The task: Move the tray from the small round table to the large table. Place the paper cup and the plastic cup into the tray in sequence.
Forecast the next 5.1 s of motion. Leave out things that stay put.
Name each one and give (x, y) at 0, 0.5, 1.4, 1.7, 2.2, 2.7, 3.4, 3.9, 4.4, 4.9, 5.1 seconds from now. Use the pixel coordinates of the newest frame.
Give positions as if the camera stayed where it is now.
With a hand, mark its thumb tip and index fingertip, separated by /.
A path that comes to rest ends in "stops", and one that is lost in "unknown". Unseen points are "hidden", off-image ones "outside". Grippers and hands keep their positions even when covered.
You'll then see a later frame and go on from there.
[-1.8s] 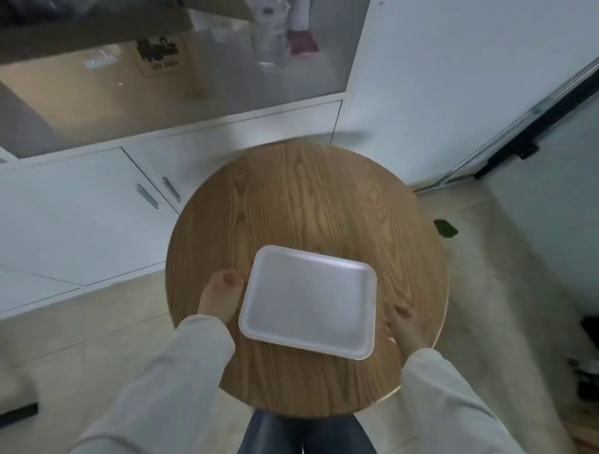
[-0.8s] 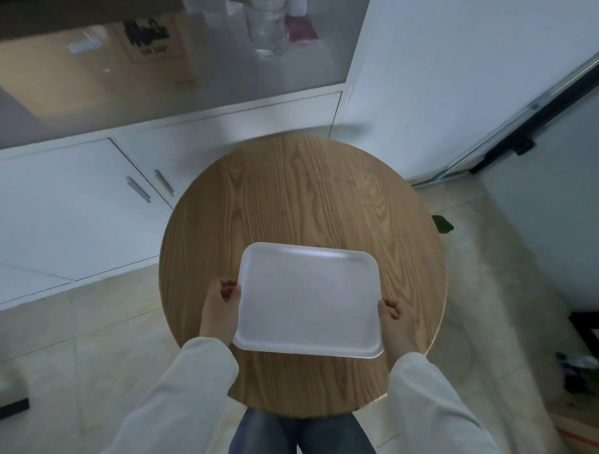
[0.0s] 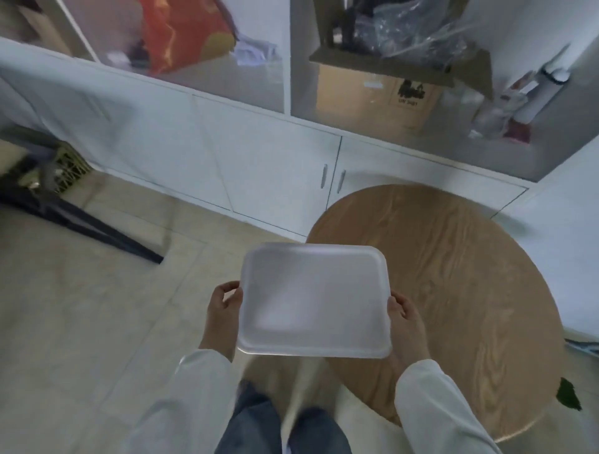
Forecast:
white rectangular tray: (314, 300) (115, 300) outside outside outside outside outside outside outside outside outside
left hand: (244, 286)/(245, 280) (23, 327)/(33, 312) outside outside outside outside outside outside outside outside outside
right hand: (388, 298)/(380, 290) (194, 259)/(180, 259) outside outside outside outside outside outside outside outside outside

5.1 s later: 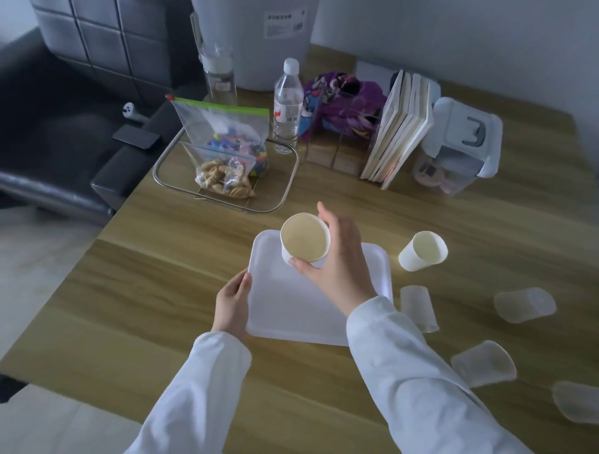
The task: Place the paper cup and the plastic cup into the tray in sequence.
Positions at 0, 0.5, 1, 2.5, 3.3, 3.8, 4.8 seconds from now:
white rectangular tray: (316, 290) (320, 297) (328, 294) (334, 281) (337, 286) (338, 284) (293, 272)
white paper cup: (304, 240) (290, 248) (290, 245) (296, 239) (303, 252) hidden hidden
white paper cup: (423, 251) (423, 251) (423, 251) (387, 185) (317, 227) (311, 232) (251, 226)
clear plastic cup: (418, 308) (418, 308) hidden hidden hidden hidden (377, 295)
left hand: (249, 274)/(261, 265) (253, 280)/(266, 272) (254, 275)/(269, 268) (268, 265)/(283, 261) (272, 264)/(283, 257) (274, 261)/(286, 254) (226, 262)/(237, 259)
right hand: (289, 261)/(318, 204) (276, 266)/(301, 212) (331, 249)/(361, 206) (376, 205)/(404, 161) (307, 251)/(324, 197) (321, 248)/(342, 194) (372, 293)/(388, 291)

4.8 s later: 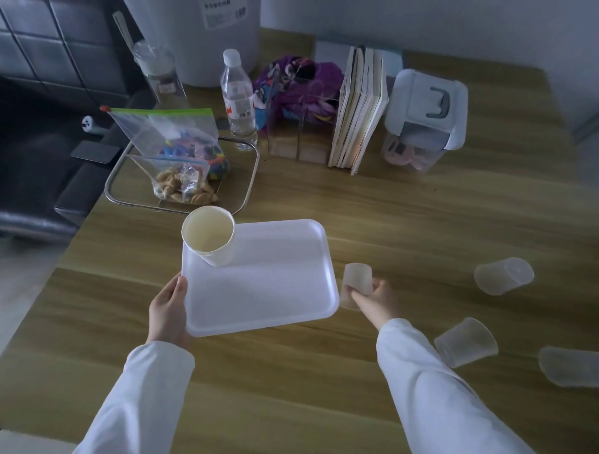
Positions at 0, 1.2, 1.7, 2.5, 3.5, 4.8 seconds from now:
white rectangular tray: (260, 277) (326, 298) (327, 300) (350, 303) (388, 312) (416, 336)
white paper cup: (210, 235) (284, 248) (289, 250) (321, 250) (363, 257) (403, 277)
clear plastic cup: (356, 286) (337, 254) (331, 257) (360, 262) (396, 271) hidden
clear plastic cup: (466, 343) (466, 343) (466, 343) (471, 346) (460, 259) (447, 298)
left hand: (185, 277)/(198, 271) (250, 286)/(263, 278) (252, 285)/(267, 277) (283, 281)/(296, 281) (316, 285)/(331, 285) (347, 296)/(360, 297)
right hand: (344, 287)/(363, 282) (325, 268)/(337, 205) (318, 277)/(340, 203) (478, 332)/(478, 356) (427, 268)/(464, 227) (556, 355)/outside

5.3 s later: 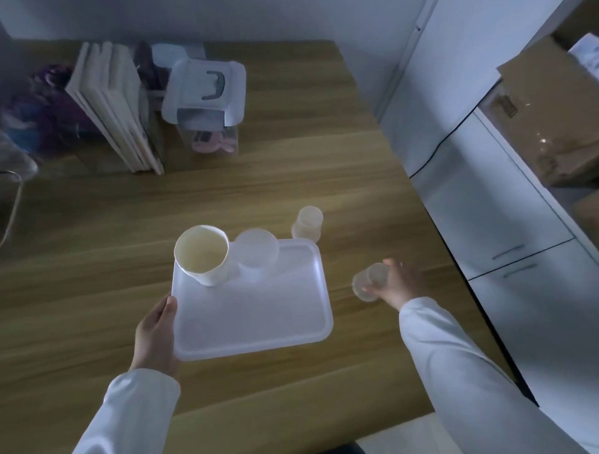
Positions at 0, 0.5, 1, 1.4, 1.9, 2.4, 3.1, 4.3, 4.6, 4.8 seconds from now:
white rectangular tray: (251, 299) (260, 298) (251, 297) (247, 298) (248, 297) (248, 295) (226, 278) (236, 281) stops
white paper cup: (203, 254) (209, 255) (200, 253) (195, 253) (192, 253) (191, 252) (167, 245) (179, 242) stops
clear plastic cup: (256, 252) (262, 251) (253, 250) (249, 250) (247, 250) (246, 247) (219, 233) (232, 235) stops
clear plastic cup: (372, 282) (377, 249) (335, 240) (331, 239) (305, 245) (296, 245) (265, 228) (280, 232) (281, 243) hidden
clear plastic cup: (307, 225) (307, 225) (307, 225) (307, 225) (307, 225) (307, 225) (305, 227) (313, 188) (286, 211) (282, 217)
left hand: (175, 297)/(192, 293) (181, 301)/(196, 294) (170, 299)/(184, 291) (164, 300)/(180, 292) (163, 301)/(179, 291) (164, 300)/(181, 290) (148, 288)/(162, 281) (156, 288)/(172, 284) (155, 291)/(171, 283) (153, 293)/(171, 284)
right hand: (359, 286)/(382, 261) (376, 253)/(387, 247) (343, 245)/(339, 251) (314, 261)/(329, 243) (290, 277)/(312, 244) (290, 277)/(305, 226) (315, 229)/(300, 204) (294, 213)/(308, 181) (272, 241)/(291, 200) (268, 248)/(290, 205)

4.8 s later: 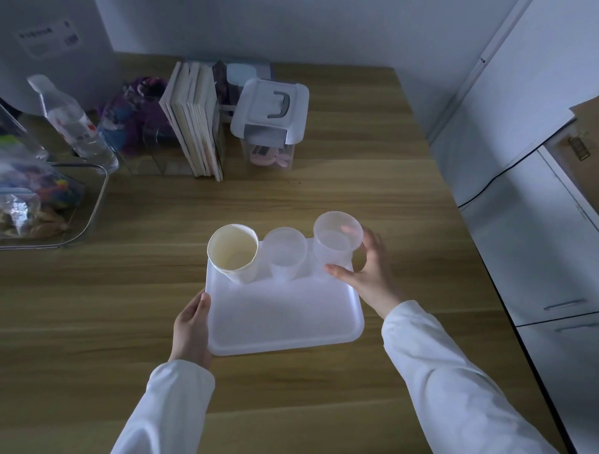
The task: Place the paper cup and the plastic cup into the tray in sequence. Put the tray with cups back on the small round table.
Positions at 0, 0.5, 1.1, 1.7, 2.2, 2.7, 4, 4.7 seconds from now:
white rectangular tray: (284, 297) (286, 299) (319, 315) (414, 420) outside hidden hidden hidden
white paper cup: (234, 252) (237, 253) (278, 259) (399, 327) outside outside hidden hidden
clear plastic cup: (285, 252) (289, 254) (330, 267) (455, 378) outside hidden hidden hidden
clear plastic cup: (336, 240) (335, 255) (379, 279) (526, 450) outside hidden hidden hidden
left hand: (209, 294)/(224, 287) (210, 295)/(228, 291) (247, 296)/(264, 304) (345, 346)/(353, 360) outside outside unknown
right hand: (322, 268)/(344, 229) (360, 269)/(366, 257) (394, 317)/(382, 322) outside outside unknown

